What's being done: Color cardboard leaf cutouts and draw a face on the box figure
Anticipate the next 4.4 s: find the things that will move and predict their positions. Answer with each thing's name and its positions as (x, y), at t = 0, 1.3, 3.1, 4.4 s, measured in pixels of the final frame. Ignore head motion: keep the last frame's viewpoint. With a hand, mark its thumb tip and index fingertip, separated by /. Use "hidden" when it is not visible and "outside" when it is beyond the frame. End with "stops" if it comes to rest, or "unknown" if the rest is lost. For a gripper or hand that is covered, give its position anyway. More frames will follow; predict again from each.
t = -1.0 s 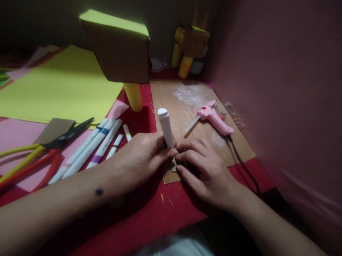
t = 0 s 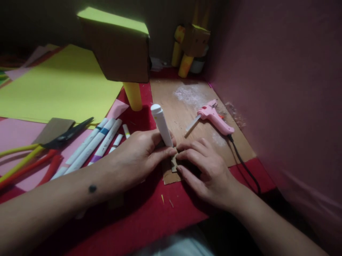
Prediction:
white marker with green band: (163, 128) (164, 124) hidden (78, 188)
cardboard leaf cutout: (175, 162) (175, 161) (175, 160) (163, 134)
right hand: (180, 163)/(176, 167) (180, 164)/(178, 170) (176, 166)/(173, 149) (162, 138)/(162, 141)

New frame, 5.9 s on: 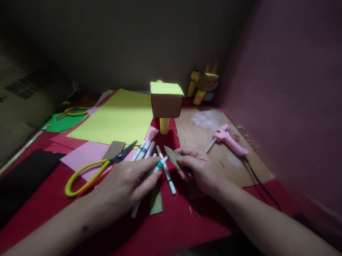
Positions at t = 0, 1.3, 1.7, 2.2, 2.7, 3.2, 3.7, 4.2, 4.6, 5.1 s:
white marker with green band: (150, 173) (157, 173) (163, 177) (167, 175) (166, 172) (163, 168) (159, 164) stops
left hand: (163, 170)/(167, 170) (164, 176)/(168, 178) (165, 177)/(172, 176) (162, 177)/(168, 170) (164, 177)/(168, 176) (162, 175)/(165, 173) (158, 170)/(161, 168) (157, 168)/(159, 165) (155, 167)/(158, 163) (153, 164)/(158, 159)

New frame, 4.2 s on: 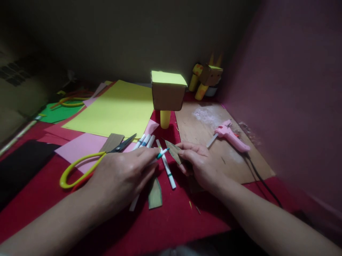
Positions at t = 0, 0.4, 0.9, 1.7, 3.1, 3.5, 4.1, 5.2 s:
left hand: (157, 161)/(159, 160) (155, 161)/(158, 157) (153, 158)/(158, 153) (150, 158)/(157, 148) (159, 165)/(160, 166) (161, 166)/(156, 174) stops
right hand: (178, 153)/(175, 160) (178, 153)/(173, 159) (177, 154)/(172, 159) (178, 154)/(172, 159) (170, 156)/(173, 158) (170, 158)/(171, 161) stops

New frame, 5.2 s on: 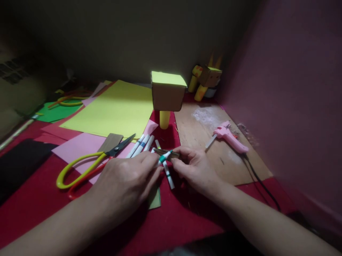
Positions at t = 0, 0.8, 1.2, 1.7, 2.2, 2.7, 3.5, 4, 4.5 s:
white marker with green band: (161, 161) (160, 166) (162, 167) (161, 166) (164, 170) (160, 167) (151, 162) (155, 161) (160, 165)
cardboard leaf cutout: (168, 153) (166, 154) (166, 154) (166, 154) (166, 155) (167, 154) (173, 152) (175, 148) (173, 151)
left hand: (161, 166)/(156, 174) (164, 168)/(157, 180) (165, 169)/(160, 181) (166, 170)/(161, 184) (165, 170)/(161, 184) (167, 170)/(160, 183) (160, 163)/(156, 172) (163, 160)/(159, 171) (169, 165)/(168, 175)
right hand: (170, 162)/(167, 161) (169, 162)/(164, 162) (169, 161)/(164, 161) (170, 163)/(163, 162) (169, 164)/(161, 162) (170, 162)/(164, 162) (170, 156)/(169, 159) (175, 154)/(175, 157) (171, 158)/(164, 157)

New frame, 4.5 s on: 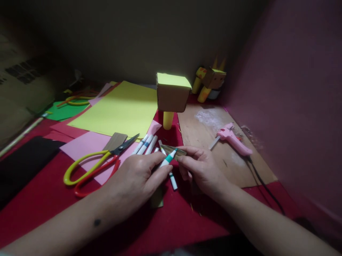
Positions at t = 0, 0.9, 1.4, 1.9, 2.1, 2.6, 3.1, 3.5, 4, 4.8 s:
white marker with green band: (164, 164) (158, 161) (164, 164) (160, 163) (160, 161) (158, 160) (153, 157) (149, 149) (144, 160) (137, 157)
cardboard leaf cutout: (177, 151) (178, 149) (178, 151) (176, 152) (176, 153) (177, 151) (178, 151) (177, 150) (172, 159) (189, 147)
left hand: (173, 164)/(171, 174) (166, 161)/(162, 174) (175, 164)/(174, 178) (170, 162)/(170, 175) (170, 161)/(167, 177) (169, 160)/(162, 176) (164, 157)/(156, 173) (163, 149)/(155, 160) (169, 155)/(165, 164) (162, 144)/(148, 162)
right hand: (175, 158)/(168, 157) (178, 155)/(175, 155) (175, 155)/(170, 157) (174, 159)/(167, 156) (175, 160)/(168, 156) (177, 157)/(171, 155) (178, 157)/(170, 154) (179, 155)/(174, 154) (172, 168)/(168, 165) (186, 146)/(192, 146)

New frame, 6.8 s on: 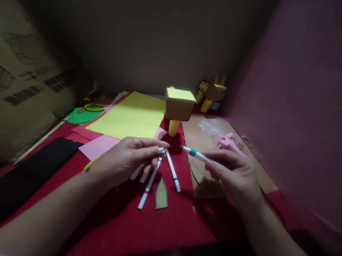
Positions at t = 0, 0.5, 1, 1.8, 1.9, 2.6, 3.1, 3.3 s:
white marker with green band: (204, 159) (190, 169) (187, 173) (198, 139) (198, 140) (203, 142) stops
small white marker cap: (161, 150) (166, 160) (169, 169) (189, 130) (189, 130) (194, 131) stops
white marker with blue band: (150, 154) (150, 154) (150, 154) (150, 154) (145, 159) (181, 175) (190, 169) (188, 168)
left hand: (163, 151)/(167, 147) (169, 156)/(167, 162) (171, 165)/(168, 172) (145, 154)/(140, 161) (146, 156)/(141, 163) (170, 179)/(165, 185) (183, 174)/(176, 182) (173, 171)/(164, 182)
right hand: (203, 161)/(203, 155) (192, 170)/(189, 168) (186, 173)/(184, 172) (200, 140)/(193, 137) (200, 140)/(193, 137) (186, 151)/(181, 163) (194, 153)/(195, 164) (213, 144)/(217, 154)

